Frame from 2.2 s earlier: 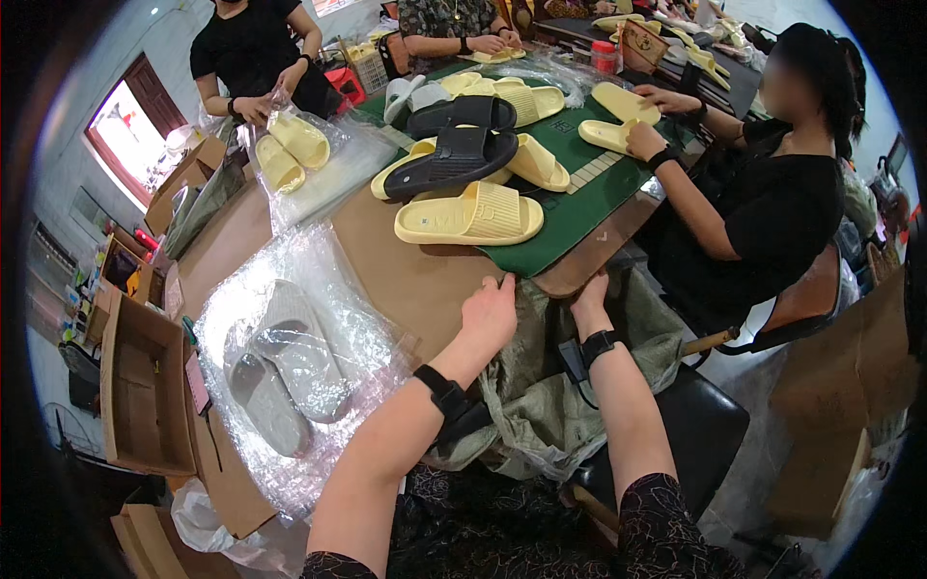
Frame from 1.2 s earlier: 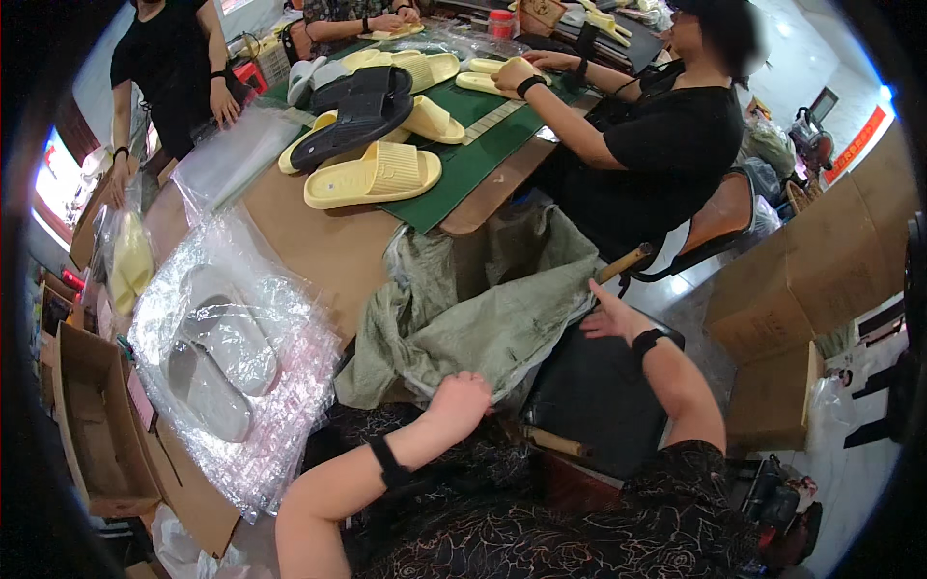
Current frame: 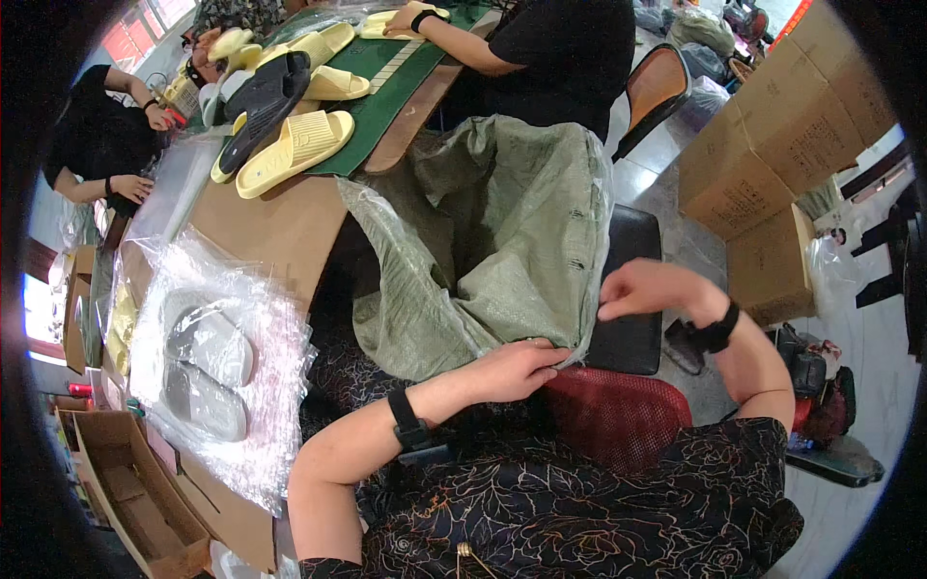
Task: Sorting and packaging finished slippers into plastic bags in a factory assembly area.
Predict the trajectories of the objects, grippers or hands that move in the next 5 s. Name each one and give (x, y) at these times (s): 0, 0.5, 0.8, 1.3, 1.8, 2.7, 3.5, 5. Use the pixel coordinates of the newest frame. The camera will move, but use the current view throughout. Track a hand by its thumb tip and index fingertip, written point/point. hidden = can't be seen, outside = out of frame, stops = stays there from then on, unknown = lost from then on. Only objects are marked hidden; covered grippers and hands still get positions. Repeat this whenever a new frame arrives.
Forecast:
green woven sack: (485, 246) (439, 234) (427, 230) (475, 237) (477, 237) (483, 219) (478, 196) (387, 270)
left hand: (551, 375)/(571, 351) (421, 259)/(441, 223) (428, 282)/(449, 252) (548, 342)/(567, 317) (553, 374)/(550, 356) (562, 319)/(531, 319) (446, 329)/(441, 282) (369, 414)/(303, 375)
right hand: (606, 320)/(608, 304) (560, 341)/(564, 296) (542, 319)/(540, 319) (627, 388)/(618, 385) (580, 310)/(569, 328) (563, 329)/(545, 340) (397, 278)/(395, 272) unknown

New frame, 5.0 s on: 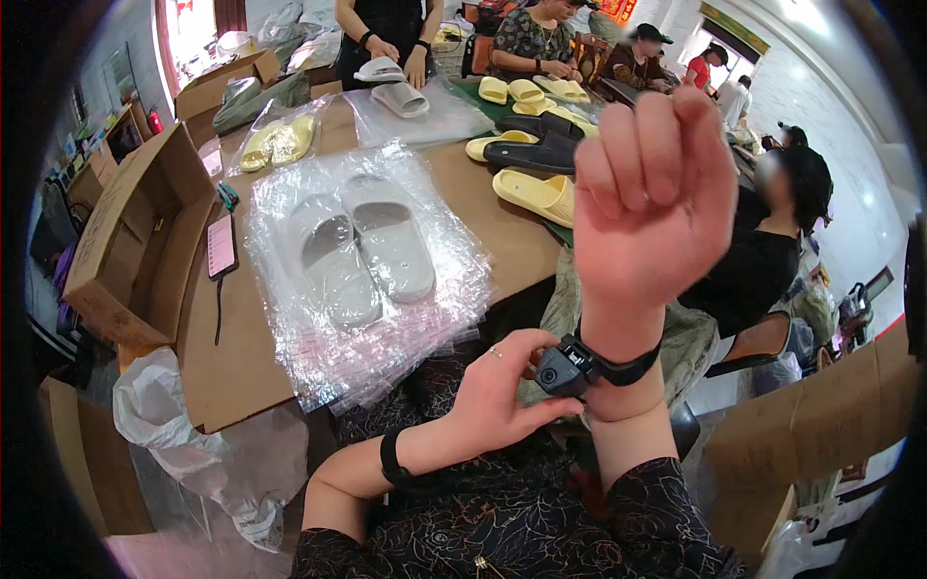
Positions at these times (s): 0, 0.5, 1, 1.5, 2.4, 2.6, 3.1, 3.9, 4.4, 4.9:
bagged pair of gray slippers: (358, 249) (358, 249) (358, 249) (358, 249) (347, 245) (347, 244) (445, 193) (597, 345) hidden hidden
pair of black slippers: (539, 145) (539, 145) (539, 145) (539, 145) (539, 145) (539, 145) (539, 145) (539, 145) (539, 145) (524, 126)
left hand: (580, 398)/(555, 344) (560, 383)/(562, 355) (624, 458)/(650, 399) (572, 445)/(562, 452) (335, 310)/(308, 277) (330, 313)/(299, 283) (326, 316)/(295, 286) (321, 316)/(290, 284) (326, 318)/(291, 284) (332, 328)/(293, 293)
right hand: (720, 120)/(685, 94) (665, 184)/(641, 165) unknown

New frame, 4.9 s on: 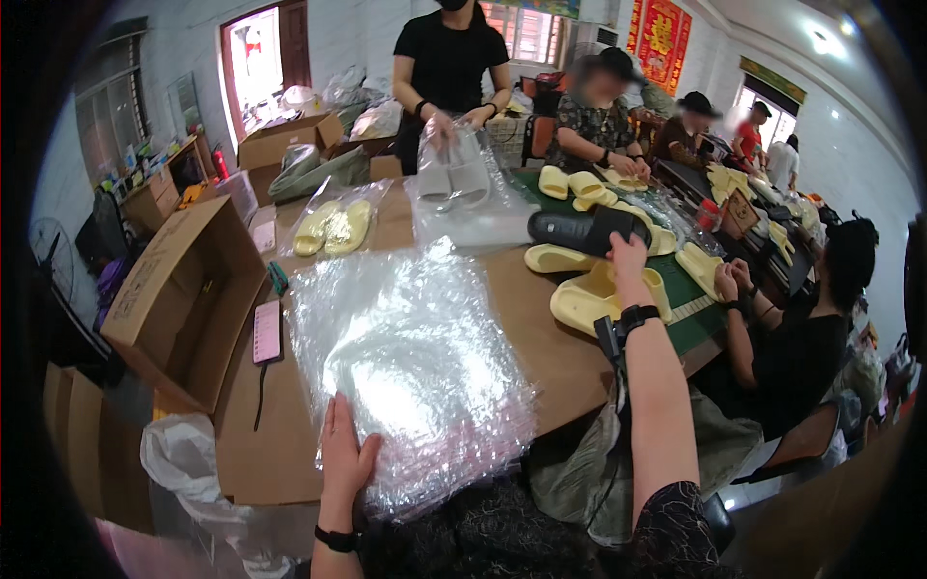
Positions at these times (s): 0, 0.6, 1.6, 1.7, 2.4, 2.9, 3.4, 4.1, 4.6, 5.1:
pair of black slippers: (587, 232) (431, 339) (422, 369) (444, 364) (568, 438) (549, 444) (520, 466) (493, 482) (426, 368) (416, 376)
clear plastic bag: (410, 369) (410, 369) (410, 369) (410, 369) (410, 369) (408, 369) (409, 372) (404, 381) (401, 388) (411, 384)
left hand: (375, 436)/(339, 397) (382, 427)/(349, 390) (384, 428)/(360, 395) (386, 427)/(359, 395) (415, 438)/(407, 409) (422, 438)/(414, 415) (406, 412)/(406, 408) (449, 446)/(455, 432) (461, 443)/(474, 430) (335, 409)/(307, 385)
right hand: (612, 231)/(613, 230) (500, 250)/(488, 240) (413, 364)/(437, 364) (439, 355)/(460, 360) (581, 442)/(576, 433) (564, 457)/(566, 450) (539, 482)/(551, 475) (496, 476)/(520, 474) (431, 379)/(453, 381) (443, 445)/(445, 420)

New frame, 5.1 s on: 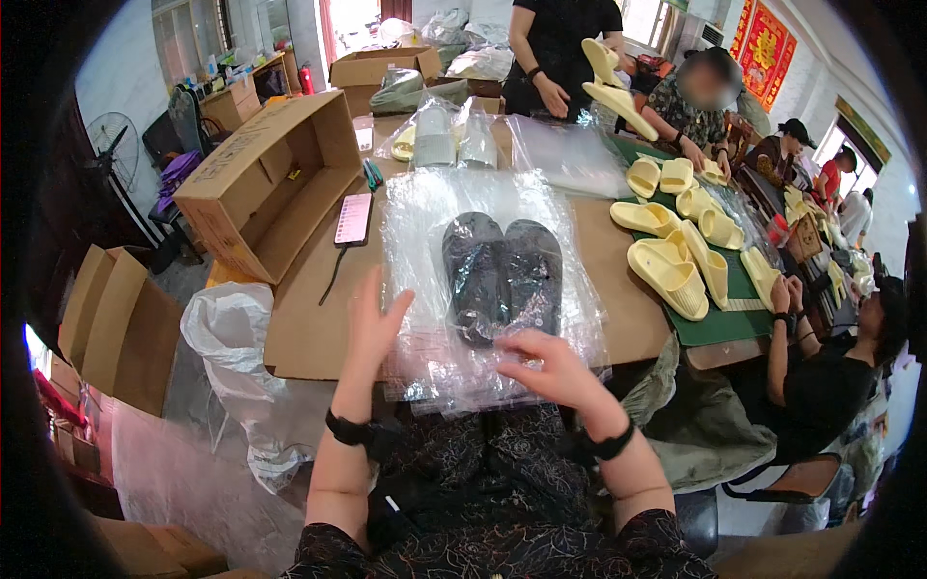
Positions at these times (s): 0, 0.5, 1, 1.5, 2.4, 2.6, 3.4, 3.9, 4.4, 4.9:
pair of black slippers: (501, 278) (502, 285) (509, 334) (509, 334) (548, 328) (622, 345) hidden hidden hidden hidden
pair of yellow slippers: (675, 274) (675, 274) (675, 274) (675, 274) (675, 274) (675, 274) (675, 274) (675, 274) (661, 269) (649, 206)
clear plastic bag: (492, 287) (491, 289) (498, 335) (498, 335) (544, 342) (617, 358) hidden hidden hidden hidden
stack of clear plastic bags: (490, 292) (491, 295) (494, 327) stops
left hand: (409, 298)/(385, 272) (411, 292)/(397, 277) (393, 330)/(373, 299) (477, 308)/(482, 280) (458, 307)/(454, 276) (448, 297)/(449, 276) (445, 300)/(443, 278) (450, 304)/(448, 281) (453, 308)/(451, 284) (459, 307)/(456, 284)
right hand: (510, 349)/(516, 327) (569, 288)/(578, 296) (597, 330)/(618, 312) (519, 371)/(514, 337) (556, 314)/(565, 328) (643, 338)/(637, 345) (624, 462)/(625, 464) (667, 383)/(670, 381) (682, 280)/(685, 287) (707, 201)/(708, 194)

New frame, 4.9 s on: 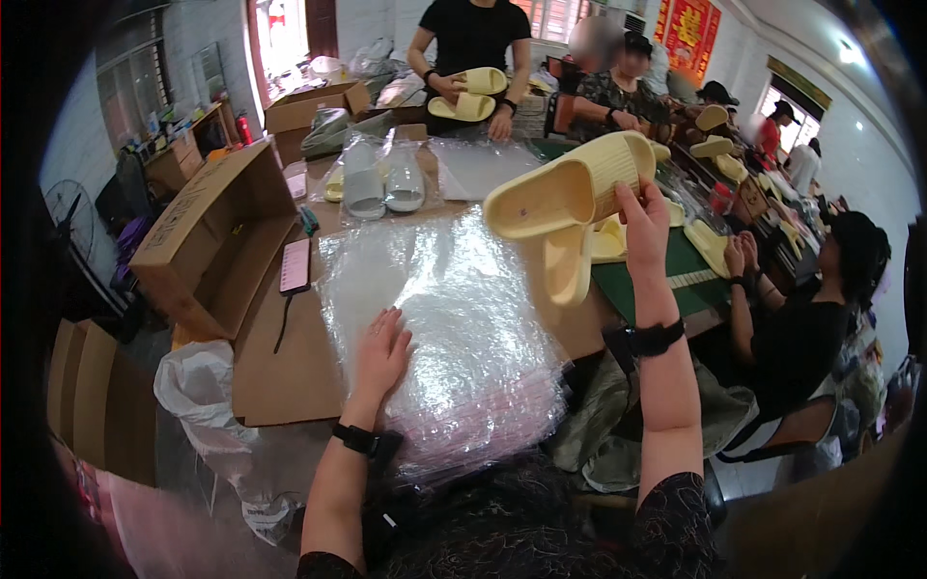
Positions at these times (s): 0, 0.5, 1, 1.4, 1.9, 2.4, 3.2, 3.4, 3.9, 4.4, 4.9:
pair of yellow slippers: (571, 203) (445, 306) (442, 320) (442, 317) (537, 335) (585, 375) (496, 417) (489, 420) (444, 332) (430, 330) (430, 330)
left hand: (403, 334)/(397, 313) (415, 337)/(406, 316) (415, 336)/(404, 309) (412, 336)/(404, 313) (417, 345)/(405, 319) (439, 406)/(427, 362) (430, 359)/(435, 342) (450, 377)/(458, 352) (467, 409)/(490, 380) (426, 427)/(425, 378) (394, 448)/(414, 435)
right hand: (623, 185)/(624, 178) (504, 241)/(493, 233) (463, 287)/(477, 282) (436, 307)/(458, 306) (542, 328)/(556, 335) (603, 373)/(602, 366) (510, 422)/(530, 423) (499, 416)/(519, 419) (454, 348)/(459, 346) (479, 406)/(472, 393) (569, 382)/(557, 364)

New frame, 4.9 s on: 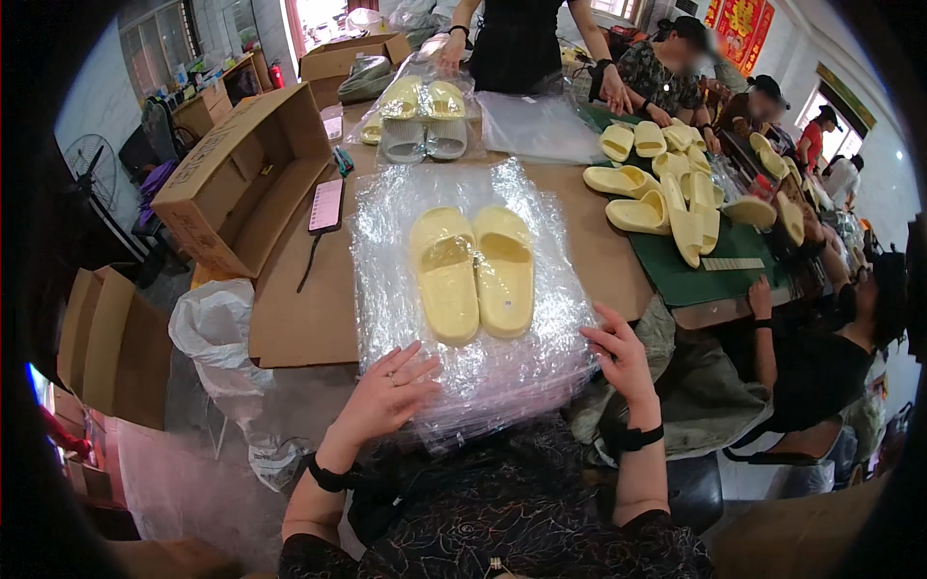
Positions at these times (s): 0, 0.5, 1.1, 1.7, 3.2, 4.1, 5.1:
pair of yellow slippers: (472, 272) (472, 272) (472, 272) (472, 272) (458, 264) (494, 275) (648, 385)
clear plastic bag: (472, 292) (469, 290) (465, 286) (469, 279) (464, 266) (488, 278) (644, 388)
left hand: (413, 398)/(436, 386) (383, 348)/(388, 352) (453, 349)/(463, 314) (453, 345)/(455, 311) (458, 343)/(458, 308) (429, 314)/(415, 281) (418, 313)/(407, 287)
right hand: (599, 348)/(590, 327) (575, 336)/(573, 341) (572, 317)/(584, 329) (483, 350)/(497, 307) (462, 277)/(492, 273) (493, 267)/(499, 283) (655, 405)/(651, 392)

